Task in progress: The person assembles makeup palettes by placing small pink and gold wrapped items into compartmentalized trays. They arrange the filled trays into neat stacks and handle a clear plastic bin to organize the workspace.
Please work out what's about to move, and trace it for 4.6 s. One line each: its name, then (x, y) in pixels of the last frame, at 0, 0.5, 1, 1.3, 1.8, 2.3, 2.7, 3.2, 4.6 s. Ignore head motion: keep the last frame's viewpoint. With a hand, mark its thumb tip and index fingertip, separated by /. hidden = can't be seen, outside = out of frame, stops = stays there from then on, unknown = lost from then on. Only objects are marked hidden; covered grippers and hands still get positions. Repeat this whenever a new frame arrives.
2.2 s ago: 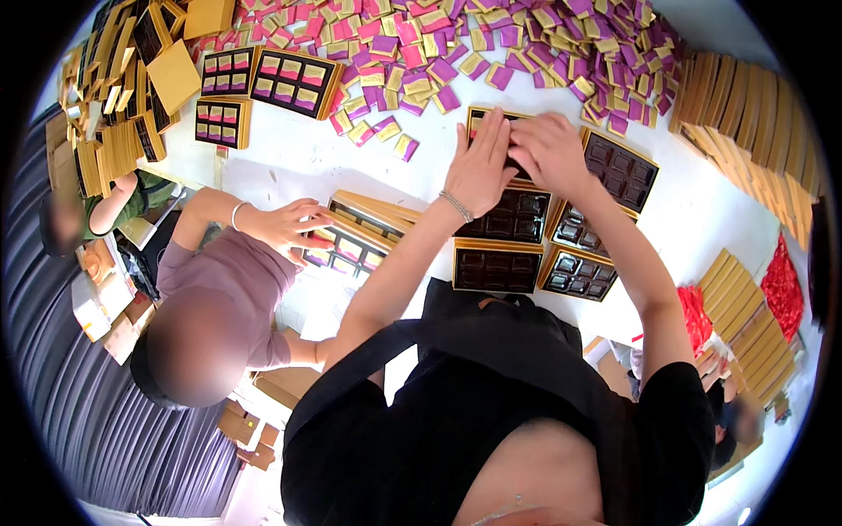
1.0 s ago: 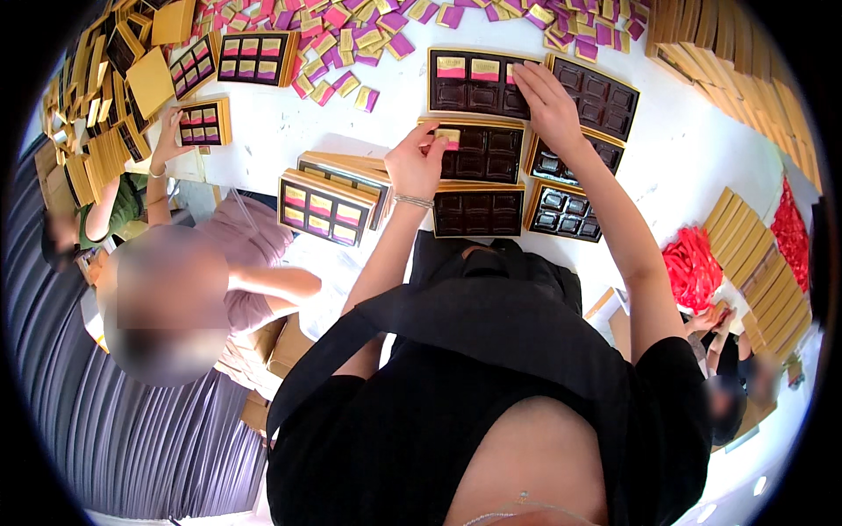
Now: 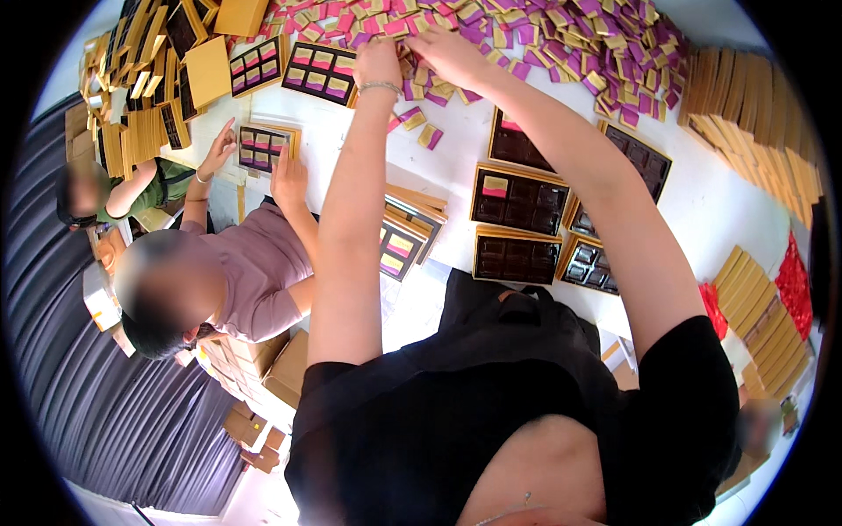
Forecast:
pink and gold wrapped packet: hidden (586, 186) (546, 196) stops
pink and gold wrapped packet: hidden hidden hidden hidden hidden (564, 119) (641, 159) hidden hidden
left hand: (400, 58)/(392, 52) (519, 191)/(524, 169) (516, 224)/(518, 178) (543, 230)/(520, 179) (551, 231)/(526, 183) (380, 34)/(379, 25) (597, 118)/(605, 108) (600, 177)/(609, 139) (631, 146)/(625, 135)
right hand: (423, 59)/(411, 42) (577, 175)/(575, 167) (542, 218)/(547, 193) (542, 228)/(548, 194) (416, 33)/(411, 15) (565, 109)/(562, 109) (645, 157)/(648, 152) (607, 168)/(621, 144) (660, 159)/(661, 160)

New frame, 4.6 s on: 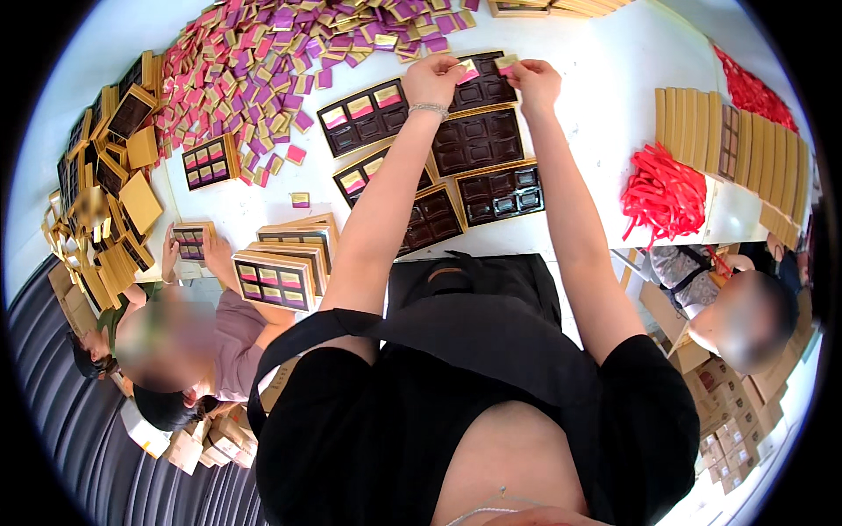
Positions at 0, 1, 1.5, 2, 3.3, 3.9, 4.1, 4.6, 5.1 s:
pink and gold wrapped packet: (466, 71) (446, 137) stops
pink and gold wrapped packet: hidden hidden hidden (323, 156) hidden (384, 226) stops
pink and gold wrapped packet: hidden hidden hidden (354, 97) (412, 213) stops
pink and gold wrapped packet: hidden hidden hidden hidden hidden hidden hidden (306, 135) (431, 197)
left hand: (462, 69)/(453, 64) (275, 99)/(264, 84) (243, 95)/(229, 80) (325, 170)/(326, 141) (418, 247)/(397, 212) (199, 145)/(195, 137) (224, 113)/(211, 111) (300, 136)/(301, 122) (430, 198)/(423, 202)
right hand: (511, 62)/(515, 63) (388, 38)/(371, 25) (258, 52)/(248, 50) (348, 97)/(346, 90) (431, 248)/(413, 215) (269, 107)/(256, 107) (236, 104)/(230, 104) (337, 96)/(342, 103) (492, 175)/(499, 170)

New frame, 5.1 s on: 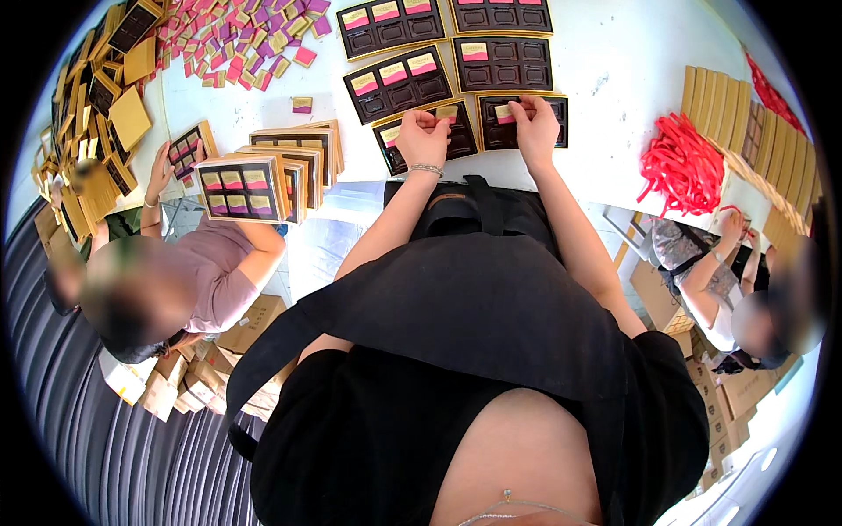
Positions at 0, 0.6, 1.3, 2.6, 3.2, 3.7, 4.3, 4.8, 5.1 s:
pink and gold wrapped packet: hidden hidden hidden hidden outside (502, 50) stops
pink and gold wrapped packet: hidden hidden hidden hidden outside (533, 64) (533, 57) stops
left hand: (444, 117)/(436, 120) (455, 157)/(457, 123) (457, 126)/(467, 112) (232, 12)/(219, 3) outside (500, 51)/(498, 40) (527, 104)/(511, 57) (242, 11)/(232, 8) outside
right hand: (514, 104)/(521, 101) (495, 150)/(501, 111) (493, 146)/(501, 110) outside (512, 6)/outside (545, 77)/(530, 60) (524, 94)/(524, 53) outside outside

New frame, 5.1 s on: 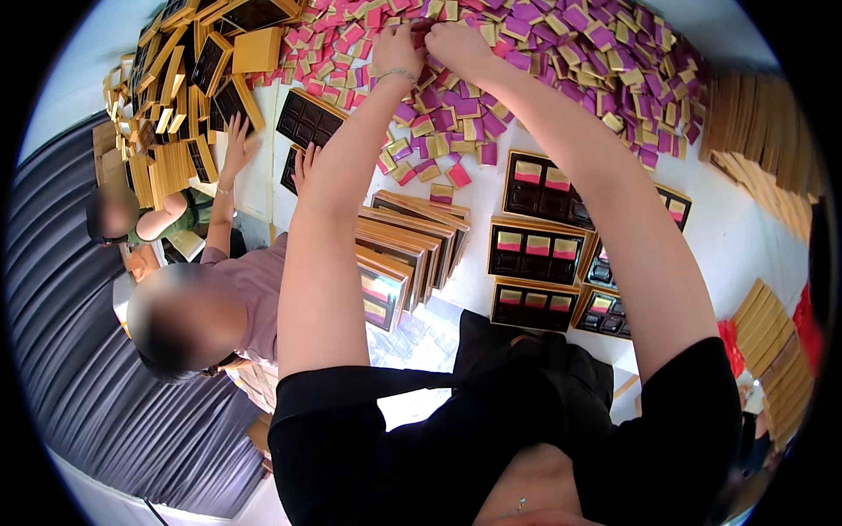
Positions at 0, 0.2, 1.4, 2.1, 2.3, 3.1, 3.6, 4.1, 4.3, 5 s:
pink and gold wrapped packet: hidden (481, 38) (643, 305) (639, 311) stops
purple and gold wrapped packet: hidden hidden hidden hidden hidden hidden hidden (590, 134) (556, 198) (552, 204)
left hand: (418, 46)/(405, 27) (414, 47)/(406, 35) (599, 312)/(617, 300) (594, 321)/(616, 298) (592, 317)/(614, 294) (592, 113)/(596, 99) (513, 175)/(509, 160) (515, 180)/(492, 167) (522, 177)/(491, 164) (516, 183)/(486, 167)
right hand: (441, 46)/(435, 36) (484, 36)/(477, 23) (646, 301)/(649, 296) (607, 322)/(631, 303) (602, 317)/(629, 297) (608, 119)/(625, 113) (607, 130)/(607, 120) (587, 141)/(592, 133) (554, 192)/(557, 177) (609, 151)/(613, 135)

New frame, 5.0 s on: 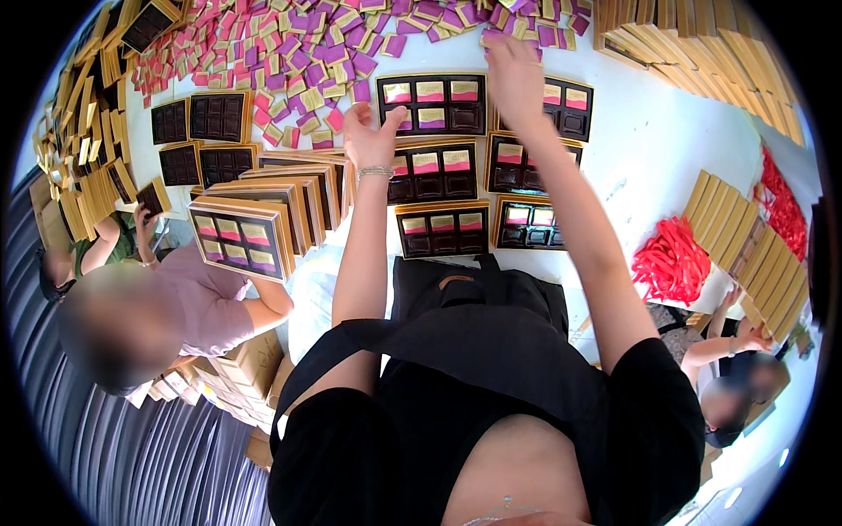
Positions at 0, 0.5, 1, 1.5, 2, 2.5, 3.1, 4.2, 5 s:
purple and gold wrapped packet: hidden (506, 48) (514, 109) stops
purple and gold wrapped packet: hidden hidden hidden hidden hidden (538, 91) (550, 117) stops
left hand: (399, 111)/(366, 104) (432, 15)/(420, 4) (471, 104)/(473, 95) (470, 157)/(468, 114) (492, 5)/outside (523, 90)/(530, 90) (536, 133)/(542, 114) (487, 9)/outside (407, 169)/(374, 162)
right hand: (487, 57)/(488, 40) (508, 41)/(502, 32) (522, 107)/(514, 93) (495, 151)/(506, 115) outside (569, 113)/(569, 109) (573, 130)/(579, 113) (515, 17)/(522, 0) (442, 217)/(425, 198)

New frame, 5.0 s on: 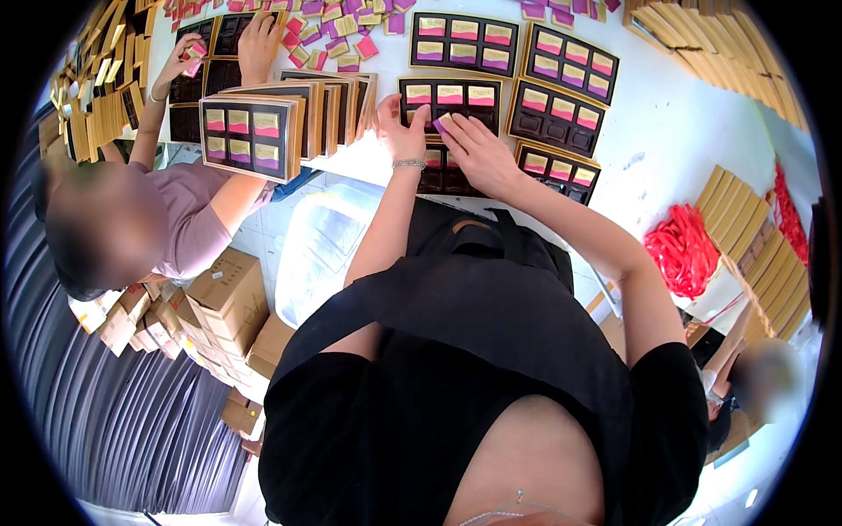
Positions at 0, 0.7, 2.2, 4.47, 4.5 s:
purple and gold wrapped packet: hidden hidden (443, 126) (435, 180) (435, 180)
purple and gold wrapped packet: hidden hidden (508, 135) (485, 121) (485, 121)
left hand: (429, 108)/(396, 98) (425, 110)/(387, 100) (432, 130)/(429, 114) (475, 4)/outside (481, 5)/outside
right hand: (459, 156)/(445, 133) (492, 97)/(478, 81) (509, 140)/(504, 118) (585, 125)/(582, 114) (582, 140)/(578, 129)

